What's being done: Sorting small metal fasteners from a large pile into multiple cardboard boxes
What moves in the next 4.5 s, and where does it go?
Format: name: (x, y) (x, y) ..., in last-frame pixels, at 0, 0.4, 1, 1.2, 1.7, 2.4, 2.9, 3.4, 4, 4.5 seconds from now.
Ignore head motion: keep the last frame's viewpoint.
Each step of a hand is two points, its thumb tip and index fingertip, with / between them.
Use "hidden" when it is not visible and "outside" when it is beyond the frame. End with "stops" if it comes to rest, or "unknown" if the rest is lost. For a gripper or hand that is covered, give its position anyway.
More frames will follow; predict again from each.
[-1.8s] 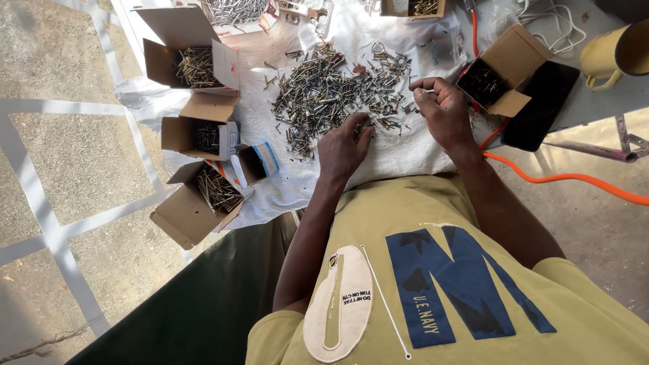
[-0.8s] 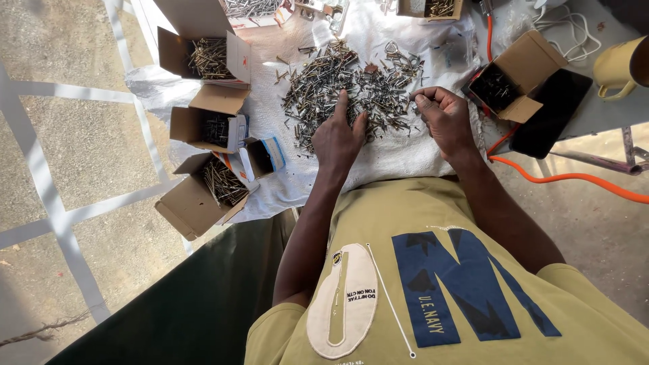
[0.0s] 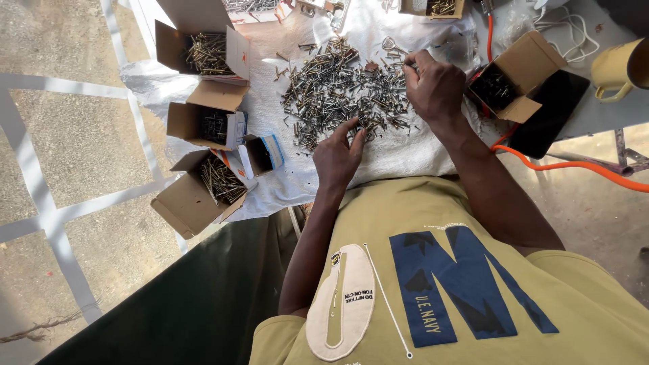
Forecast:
handful of small dark screws: hidden (434, 95) (410, 113) (402, 119) (537, 82) hidden hidden hidden hidden hidden
left hand: (363, 132)/(356, 120) (362, 124)/(359, 119) (397, 122)/(407, 111) (361, 117)/(376, 103) (349, 131)/(348, 123) (336, 143)/(336, 142) (328, 150)/(328, 149) (331, 164)/(328, 169) stops
right hand: (405, 67)/(409, 63) (439, 80)/(434, 81) (386, 108)/(379, 116) (413, 89)/(385, 91) (595, 61)/(534, 48) (436, 86)/(427, 87) (346, 97)/(345, 95) (315, 125)/(316, 112) (312, 101)/(302, 80) (339, 107)/(350, 99)

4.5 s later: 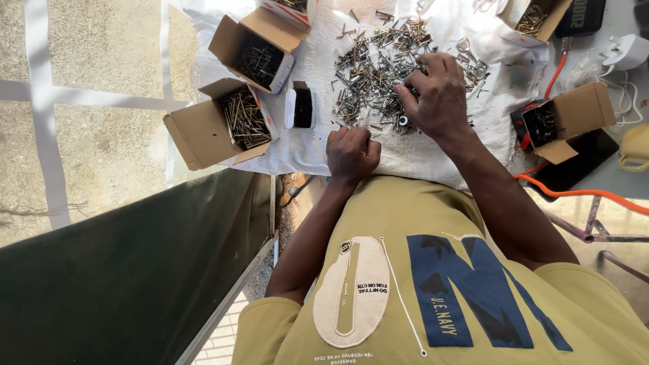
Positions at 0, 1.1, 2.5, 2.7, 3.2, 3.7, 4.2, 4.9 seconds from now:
right hand: (396, 88)/(410, 85) (358, 72)/(357, 63) (362, 60)/(362, 65) (362, 65)/(361, 65) (358, 61)/(360, 54) (376, 50)/(379, 46) (396, 45)/(391, 44) (370, 80)/(368, 75)

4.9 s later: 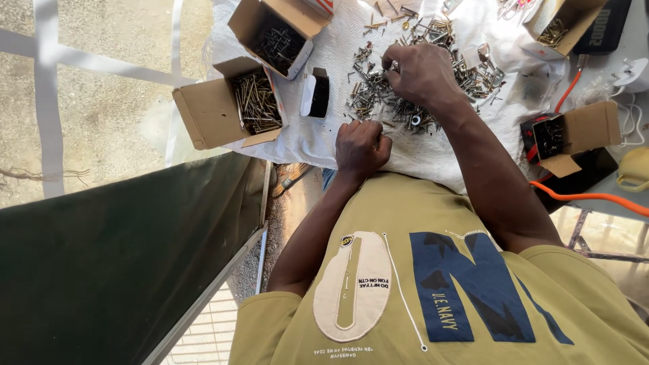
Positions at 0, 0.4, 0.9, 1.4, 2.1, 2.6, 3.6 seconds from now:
left hand: (378, 138)/(375, 141) (378, 115)/(378, 106) (376, 98)/(377, 87) (377, 95)/(379, 83) (374, 103)/(378, 98) (376, 97)/(376, 88) (367, 70)/(366, 62)
right hand: (387, 75)/(385, 70) (391, 91)/(393, 84) (385, 76)/(388, 72) (406, 57)/(401, 57) (376, 75)/(368, 69) (413, 37)/(410, 39) (368, 56)/(375, 57)

